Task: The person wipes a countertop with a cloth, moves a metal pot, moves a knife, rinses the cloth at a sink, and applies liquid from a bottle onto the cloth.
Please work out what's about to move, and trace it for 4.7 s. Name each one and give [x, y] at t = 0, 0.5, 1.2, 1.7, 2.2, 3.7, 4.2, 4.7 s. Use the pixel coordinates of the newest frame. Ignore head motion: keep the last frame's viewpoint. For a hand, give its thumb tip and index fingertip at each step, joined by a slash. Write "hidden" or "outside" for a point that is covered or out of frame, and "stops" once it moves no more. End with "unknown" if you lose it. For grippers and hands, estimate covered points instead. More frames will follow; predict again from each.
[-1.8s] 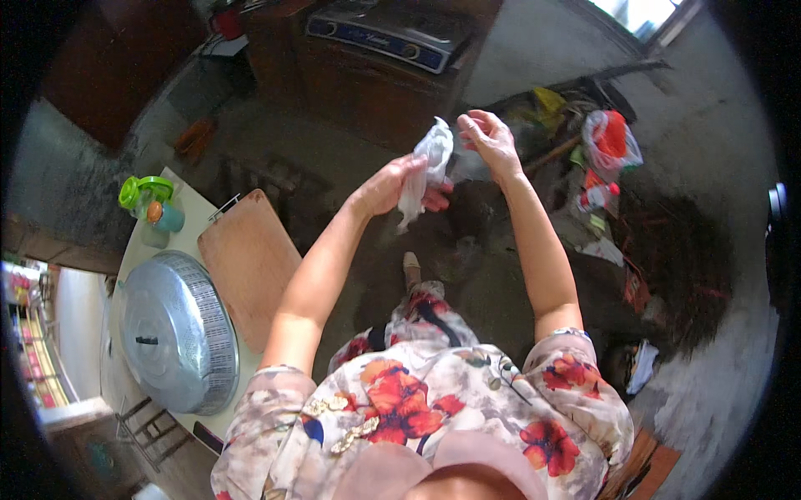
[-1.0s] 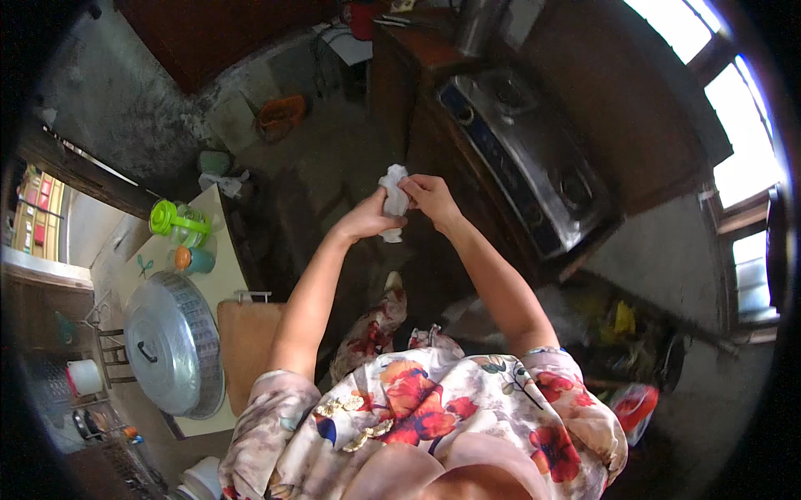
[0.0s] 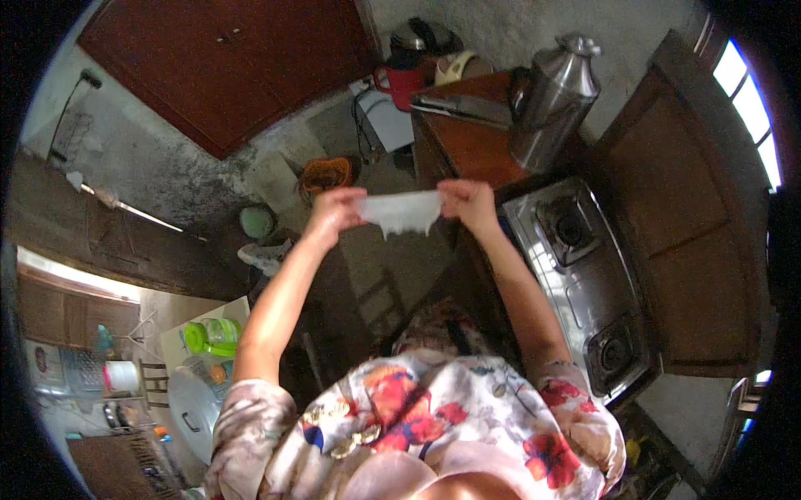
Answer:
white wiping cloth: [402, 210] [414, 105] [495, 78] [510, 83] [490, 67] stops
tall steel thermos pot: [553, 105] [553, 105] [553, 105] [553, 105] [553, 105] [553, 105] [566, 106] [550, 89]
bunch of cleaver knives: [463, 110] [463, 110] [463, 110] [478, 93] [475, 101] [470, 115] [450, 130] [442, 263]
left hand: [359, 204]/[364, 192] [401, 113]/[409, 117] [471, 85]/[485, 88] [498, 83]/[510, 89] [441, 98]/[441, 87] [423, 151]/[432, 135] [525, 98]/[531, 96] [533, 105]/[531, 112]
right hand: [444, 194]/[440, 190] [421, 140]/[422, 124] [522, 140]/[530, 136] [430, 99]/[431, 87] [444, 126]/[435, 133] [454, 138]/[451, 142] [432, 149]/[437, 151] [399, 283]/[410, 288]

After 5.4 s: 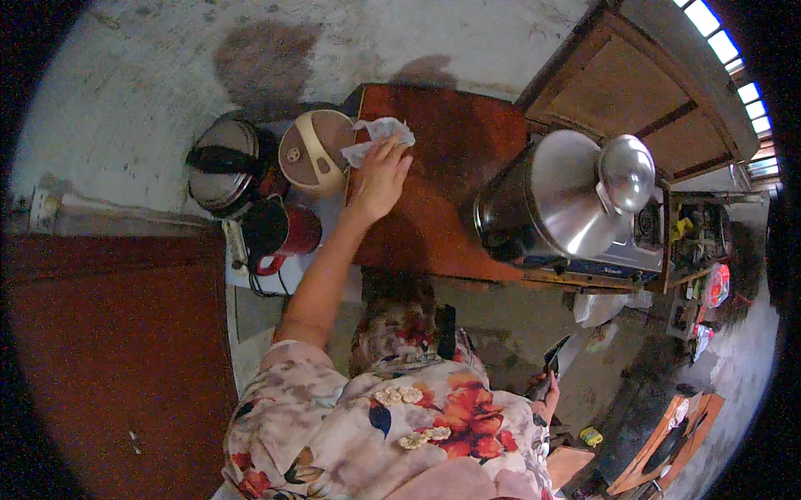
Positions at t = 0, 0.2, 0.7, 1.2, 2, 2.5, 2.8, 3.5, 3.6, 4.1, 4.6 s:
white wiping cloth: [380, 137] [384, 134] [380, 142] [406, 100] [383, 114] [407, 114] [394, 114] [459, 149] [458, 130] [451, 102] [421, 91]
bunch of cleaver knives: [552, 359] [550, 362] [545, 356] [550, 348] [550, 349] [549, 343] [551, 345] [547, 364] [543, 372] stops
left hand: [416, 162]/[404, 145] [412, 163]/[397, 133] [406, 174]/[383, 145] [426, 111]/[405, 93] [389, 170]/[390, 143] [406, 129]/[405, 123] [383, 107]/[385, 101] [454, 153]/[459, 146] [449, 128]/[451, 124] [451, 113]/[456, 102] [433, 99]/[434, 94]
right hand: [553, 372]/[548, 373] [548, 374]/[545, 376] [525, 390]/[540, 369] [534, 377]/[547, 360] [555, 362]/[550, 364] [548, 357]/[547, 355] [540, 374]/[551, 357] [550, 369]/[547, 371] [550, 377]/[545, 379] [543, 382]/[539, 381] [543, 383]/[537, 383]

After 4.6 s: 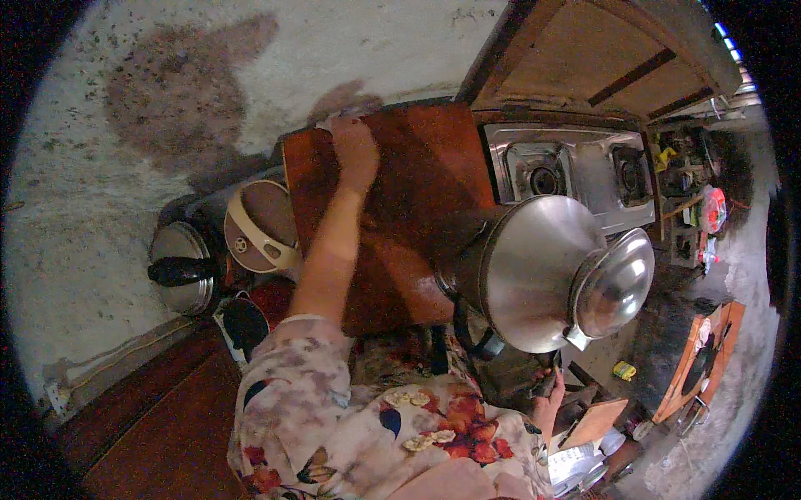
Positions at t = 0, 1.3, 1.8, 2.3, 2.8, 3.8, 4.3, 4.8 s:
white wiping cloth: [345, 116] [362, 105] [352, 114] [414, 117] [429, 110] [453, 94] [404, 173] [351, 153]
bunch of cleaver knives: [553, 369] [550, 378] [552, 375] [558, 368] [556, 365] [555, 377] [559, 364] [563, 351]
left hand: [360, 125]/[359, 118] [380, 115]/[377, 108] [362, 119]/[357, 111] [412, 141]/[413, 128] [425, 114]/[421, 99] [456, 103]/[452, 93] [391, 169]/[390, 162] [334, 146]/[334, 140]
right hand: [558, 368]/[553, 369] [560, 367]/[556, 366] [558, 367]/[555, 368] [563, 368]/[561, 369] [561, 362]/[558, 361] [562, 368]/[556, 367] [562, 357]/[558, 353] [570, 350]/[567, 349]

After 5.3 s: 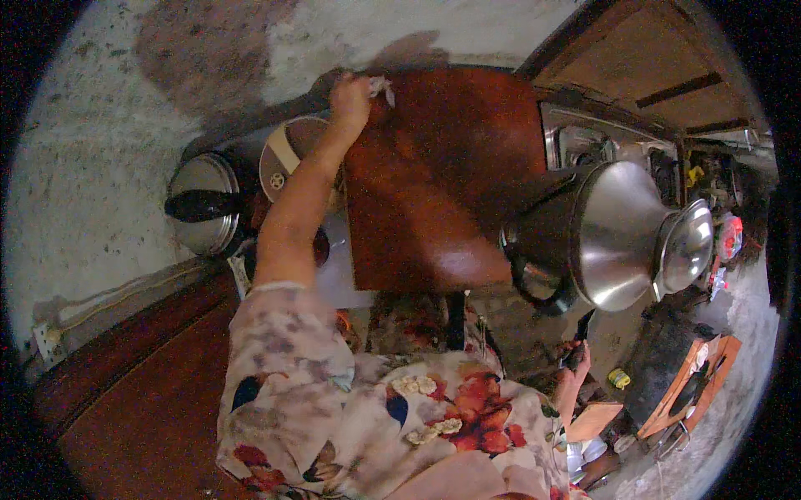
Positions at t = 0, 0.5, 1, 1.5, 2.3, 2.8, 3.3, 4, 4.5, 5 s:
white wiping cloth: [378, 87] [369, 85] [429, 89] [493, 89] [448, 202] [459, 199] [436, 219] [411, 220] [411, 227] [411, 234]
tall steel thermos pot: [598, 236] [598, 236] [598, 236] [598, 236] [598, 236] [598, 236] [598, 236] [598, 236] [573, 218] [566, 113]
bunch of cleaver knives: [581, 334] [581, 340] [579, 341] [576, 349] [569, 350] [570, 346] [564, 356] [567, 332] [566, 333] [571, 344]
left hand: [370, 89]/[366, 91] [357, 92]/[360, 87] [417, 85]/[415, 85] [487, 88]/[488, 90] [424, 194]/[431, 190] [439, 191]/[443, 183] [419, 226]/[417, 223] [400, 235]/[390, 208] [531, 260]/[527, 252] [562, 152]/[551, 151]
right hand: [585, 341]/[580, 341] [581, 349]/[578, 348] [585, 348]/[580, 349] [582, 356]/[577, 356] [575, 359]/[570, 359] [574, 354]/[569, 355] [569, 361]/[565, 363] [572, 337]/[568, 336] [571, 336]/[567, 335] [575, 347]/[572, 346]

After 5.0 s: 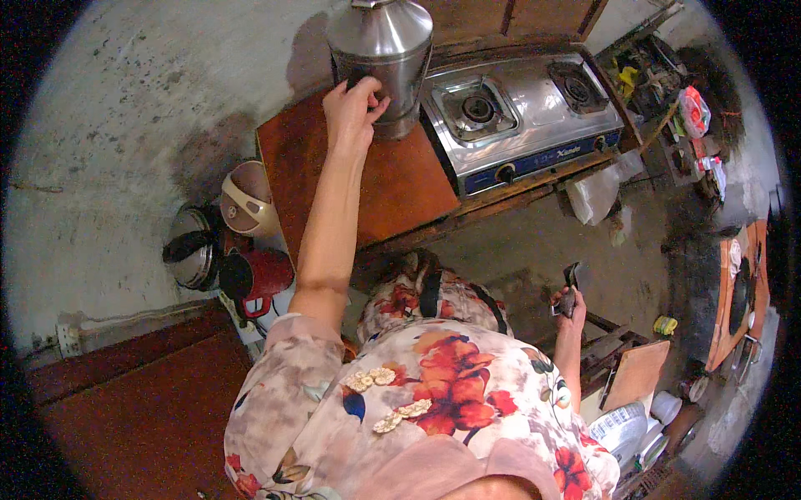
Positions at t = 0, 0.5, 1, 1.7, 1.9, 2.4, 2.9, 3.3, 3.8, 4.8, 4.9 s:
white wiping cloth: [317, 208] [310, 209] [319, 154] [345, 94] [390, 170] [372, 195] [308, 215] [271, 181] [315, 210] [334, 163] [364, 211]
tall steel thermos pot: [379, 60] [367, 44] [377, 67] stops
bunch of cleaver knives: [569, 285] [564, 295] [561, 298] [564, 316] [562, 318] [557, 309] [559, 292] [559, 287] [564, 292] [568, 306] [566, 303]
left hand: [378, 83]/[367, 87] [380, 65]/[365, 59] [326, 167]/[323, 163] [352, 107]/[353, 108] [395, 185]/[399, 186] [366, 198]/[372, 197] [314, 227]/[315, 225] [282, 191]/[284, 187] [316, 202]/[318, 197] [347, 175]/[349, 171] [368, 225]/[377, 221]
right hand: [574, 287]/[572, 288] [570, 299]/[565, 300] [569, 301]/[564, 304] [565, 323]/[561, 326] [563, 323]/[558, 326] [562, 313]/[557, 316] [566, 296]/[560, 295] [569, 290]/[563, 294] [572, 294]/[567, 297] [573, 311]/[568, 313] [572, 306]/[567, 309]

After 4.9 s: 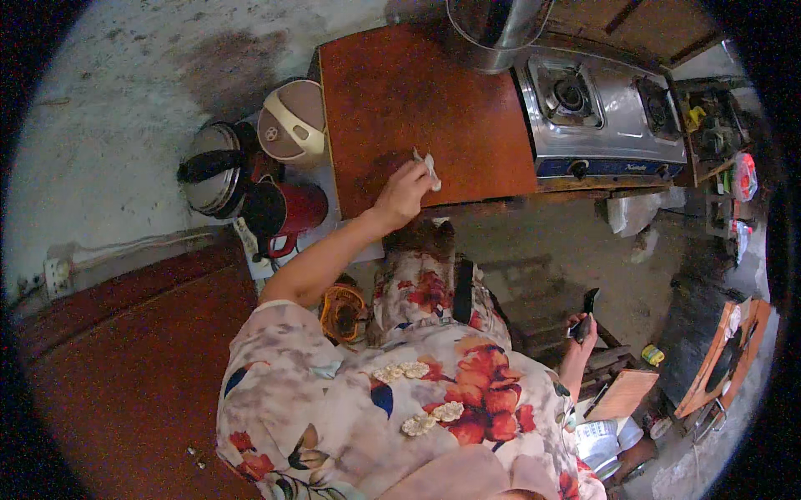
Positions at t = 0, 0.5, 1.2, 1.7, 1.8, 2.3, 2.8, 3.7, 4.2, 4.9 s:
white wiping cloth: [428, 170] [362, 130] [371, 50] [476, 113] [476, 93] [327, 175] [513, 180] [687, 257] [710, 289] [711, 362]
bunch of cleaver knives: [587, 310] [580, 315] [580, 315] [578, 310] [580, 306] [578, 301] [588, 315] [618, 408] [611, 401] [607, 397]
left hand: [423, 183]/[434, 181] [354, 117]/[362, 113] [371, 48]/[369, 46] [471, 110]/[471, 111] [475, 94]/[476, 96] [320, 176]/[319, 171] [518, 166]/[520, 161] [696, 253]/[696, 252] [715, 289]/[715, 290] [714, 365]/[710, 366]
right hand: [592, 315]/[587, 316] [586, 317]/[580, 317] [582, 319]/[578, 318] [573, 318]/[568, 318] [573, 316]/[568, 315] [570, 311]/[567, 312] [572, 324]/[568, 320] [611, 409]/[611, 414] [600, 398]/[600, 407] [612, 389]/[600, 403]

